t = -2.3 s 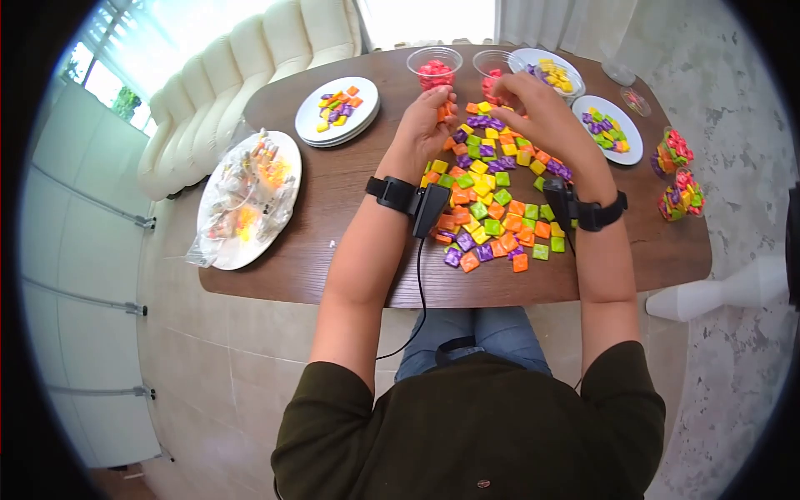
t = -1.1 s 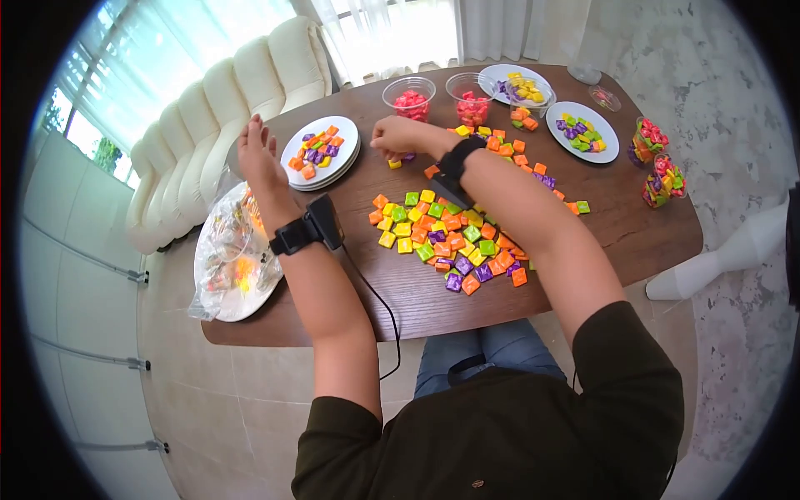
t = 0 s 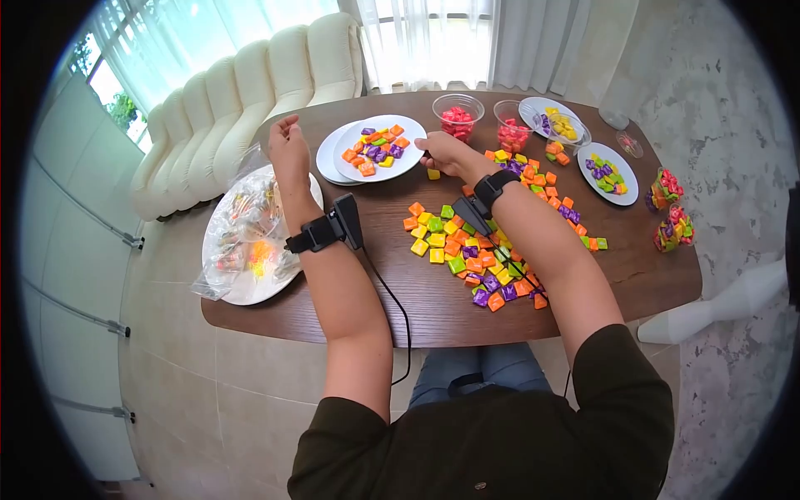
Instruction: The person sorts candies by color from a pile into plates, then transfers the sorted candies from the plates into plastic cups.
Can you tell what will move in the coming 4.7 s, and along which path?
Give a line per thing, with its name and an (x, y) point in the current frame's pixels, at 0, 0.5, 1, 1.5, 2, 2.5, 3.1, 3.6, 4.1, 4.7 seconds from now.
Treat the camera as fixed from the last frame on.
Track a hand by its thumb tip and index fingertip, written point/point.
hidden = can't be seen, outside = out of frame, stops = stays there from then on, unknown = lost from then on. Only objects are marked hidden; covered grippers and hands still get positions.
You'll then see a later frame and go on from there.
white plate: (380, 147) (374, 100) (382, 93) (386, 86) (383, 94) (382, 121) (388, 125) stops
white plate: (350, 155) (350, 155) (362, 149) (363, 148) (373, 170) (384, 188) (383, 188) (383, 188) (384, 188) (497, 160)
left hand: (292, 126)/(294, 119) (332, 161)/(316, 145) (381, 154)/(359, 142) (368, 142)/(336, 126) (371, 168)/(345, 148) (369, 192)/(344, 165) (352, 193)/(337, 177) (347, 190)/(334, 180) (344, 190)/(329, 183) (432, 144)/(431, 135)
right hand: (413, 140)/(413, 148) (407, 103)/(406, 110) (412, 97)/(409, 103) (414, 94)/(410, 99) (408, 100)/(407, 105) (406, 124)/(402, 129) (409, 130)/(406, 134) (411, 135)/(415, 141) (416, 181)/(424, 177) (533, 144)/(526, 139)

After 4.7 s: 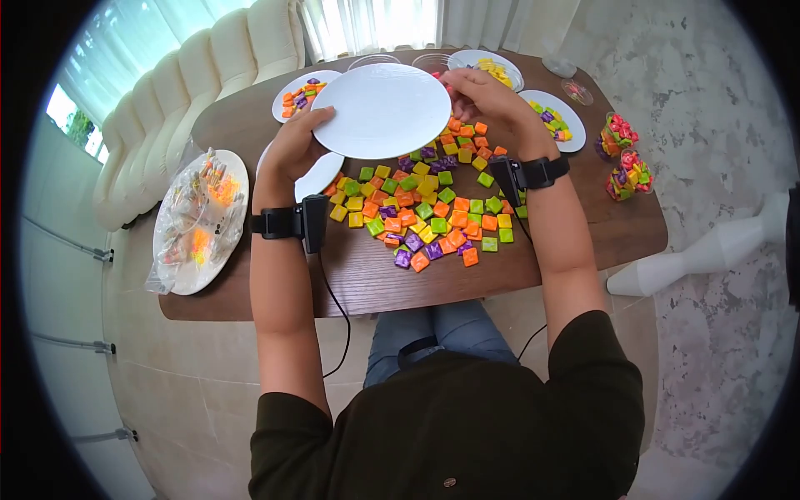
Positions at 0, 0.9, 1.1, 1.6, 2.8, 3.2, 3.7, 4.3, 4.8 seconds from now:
white plate: (381, 111) (411, 138) (416, 143) (420, 143) (418, 143) (416, 139) (399, 128) (402, 132) (397, 126)
left hand: (329, 107)/(336, 99) (375, 146)/(377, 137) (381, 150)/(381, 139) (384, 151)/(383, 139) (385, 151)/(385, 139) (383, 149)/(383, 137) (366, 142)/(368, 132) stops
right hand: (441, 92)/(437, 89) (482, 161)/(475, 143) (490, 143)/(489, 123) (491, 152)/(486, 135) (500, 158)/(496, 144) (450, 138)/(452, 116) (482, 187)/(469, 159) (476, 133)/(472, 122) (517, 183)/(506, 154)

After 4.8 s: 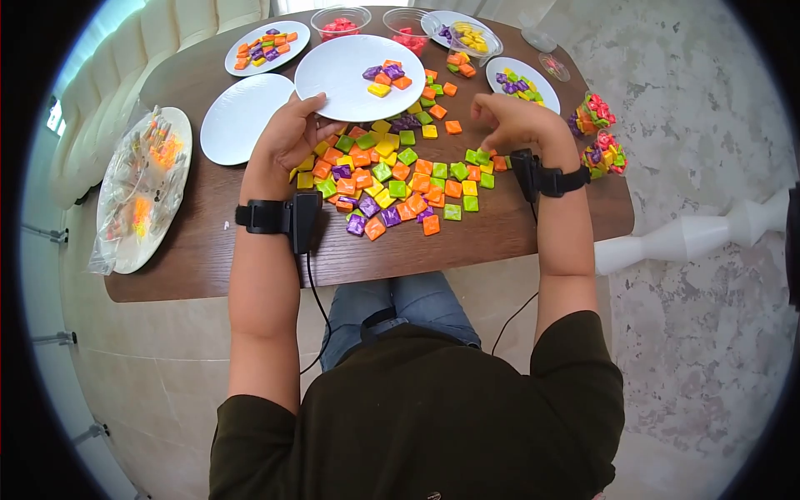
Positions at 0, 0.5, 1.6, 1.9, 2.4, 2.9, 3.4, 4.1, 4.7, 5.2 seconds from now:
white plate: (360, 77) (357, 75) (363, 86) (358, 85) (349, 79) (356, 82) (375, 92) (373, 91) (337, 76) (341, 80)
left hand: (326, 93)/(329, 83) (320, 92)/(325, 82) (334, 97)/(338, 88) (326, 96)/(332, 85) (316, 91)/(317, 83) (322, 95)/(324, 86) (341, 99)/(343, 87) (337, 98)/(341, 89) (303, 90)/(305, 83) (308, 92)/(310, 85)
right hand: (487, 149)/(478, 117) (461, 143)/(451, 119) (371, 99)/(364, 76) (363, 96)/(356, 75) (366, 231)/(337, 227) (393, 162)/(381, 160) (381, 100)/(373, 86) (401, 74)/(402, 59) (376, 169)/(352, 137) (387, 160)/(368, 151)

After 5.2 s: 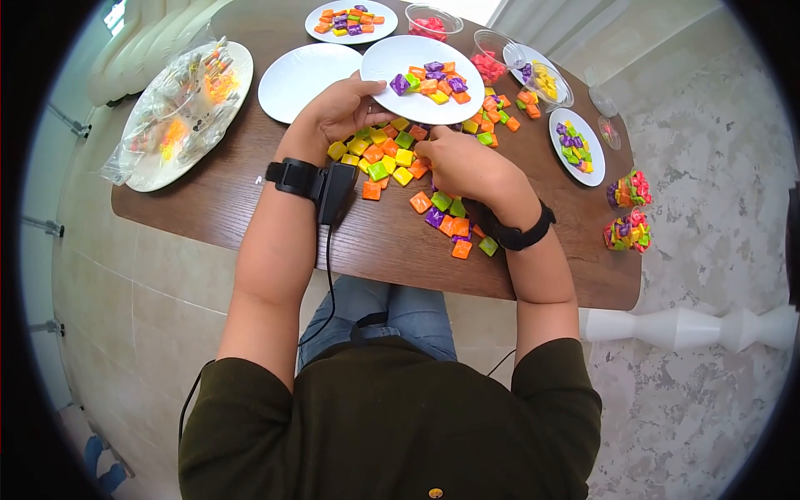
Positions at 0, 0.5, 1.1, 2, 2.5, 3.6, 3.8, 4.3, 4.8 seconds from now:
white plate: (422, 80) (429, 87) (471, 124) (445, 89) (444, 92) (441, 91) (445, 95) (460, 120) (459, 113)
left hand: (388, 80)/(389, 73) (394, 86)/(395, 79) (430, 115)/(435, 99) (397, 84)/(400, 77) (398, 86)/(402, 78) (396, 85)/(399, 74) (400, 88)/(403, 78) (420, 109)/(423, 96) (414, 103)/(419, 89)
right hand: (440, 173)/(424, 157) (446, 173)/(434, 166) (495, 117)/(488, 105) (509, 146)/(508, 125) (507, 154)/(504, 140) (511, 147)/(508, 124) (507, 144)/(504, 125) (533, 131)/(532, 120) (508, 114)/(510, 96)

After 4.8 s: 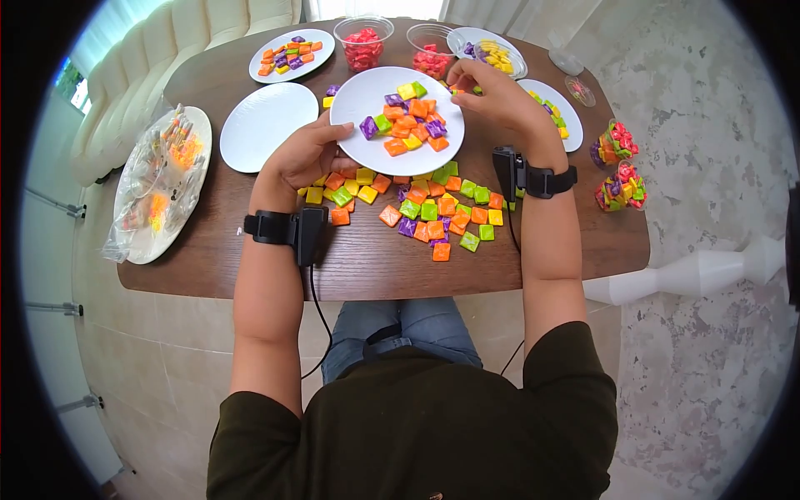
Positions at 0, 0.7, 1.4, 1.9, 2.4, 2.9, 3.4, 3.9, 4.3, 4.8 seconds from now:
white plate: (398, 120) (375, 99) (389, 111) (382, 110) (301, 42) (224, 62) (211, 77) stops
white plate: (269, 127) (269, 127) (269, 127) (269, 127) (269, 127) (269, 127) (269, 127) (269, 127) (270, 133) (368, 47)
left hand: (353, 124)/(359, 106) (329, 109)/(336, 100) (346, 119)/(354, 104) (341, 117)/(353, 99) (290, 94)/(315, 87) (366, 110)/(375, 106) (349, 109)/(374, 96) (366, 111)/(379, 102) (368, 112)/(381, 106) (378, 135)/(394, 128)
right hand: (453, 104)/(451, 85) (456, 154)/(445, 131) (467, 112)/(466, 94) (450, 84)/(445, 89) (372, 30)/(366, 40) (260, 56)/(256, 57) (238, 68)/(237, 73) (244, 75)/(241, 83) (261, 94)/(260, 90) (432, 11)/(431, 13)

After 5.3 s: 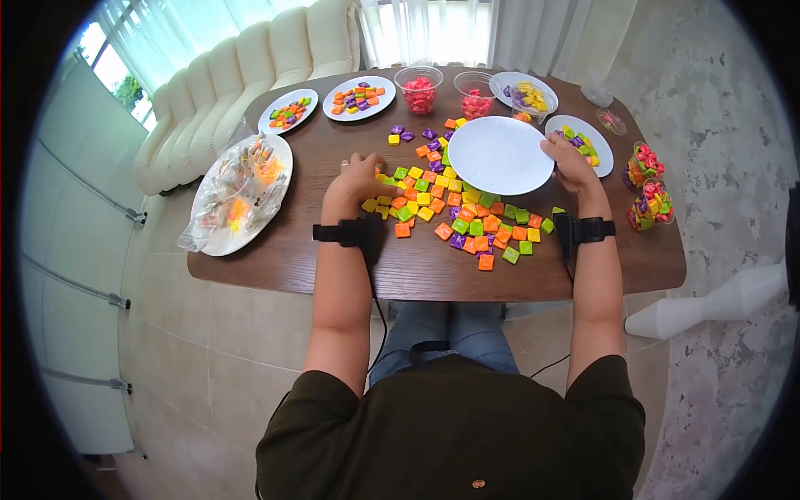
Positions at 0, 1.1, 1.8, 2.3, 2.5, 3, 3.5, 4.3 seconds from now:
white plate: (501, 155) (483, 168) (491, 159) (499, 152) (497, 154) (500, 154) (504, 148) (495, 161)
left hand: (395, 191)/(383, 167) (480, 165)/(484, 154) (460, 147)/(465, 126) (409, 170)/(405, 159) (407, 168)/(406, 158) (477, 148)/(476, 140) (433, 179)/(424, 161) (474, 148)/(469, 135)
right hand: (541, 140)/(535, 145) (524, 150)/(519, 155) (533, 146)/(525, 147) (542, 142)/(535, 144) (540, 144)/(532, 145) (540, 143)/(533, 144) (548, 139)/(541, 140) (536, 147)/(529, 150)

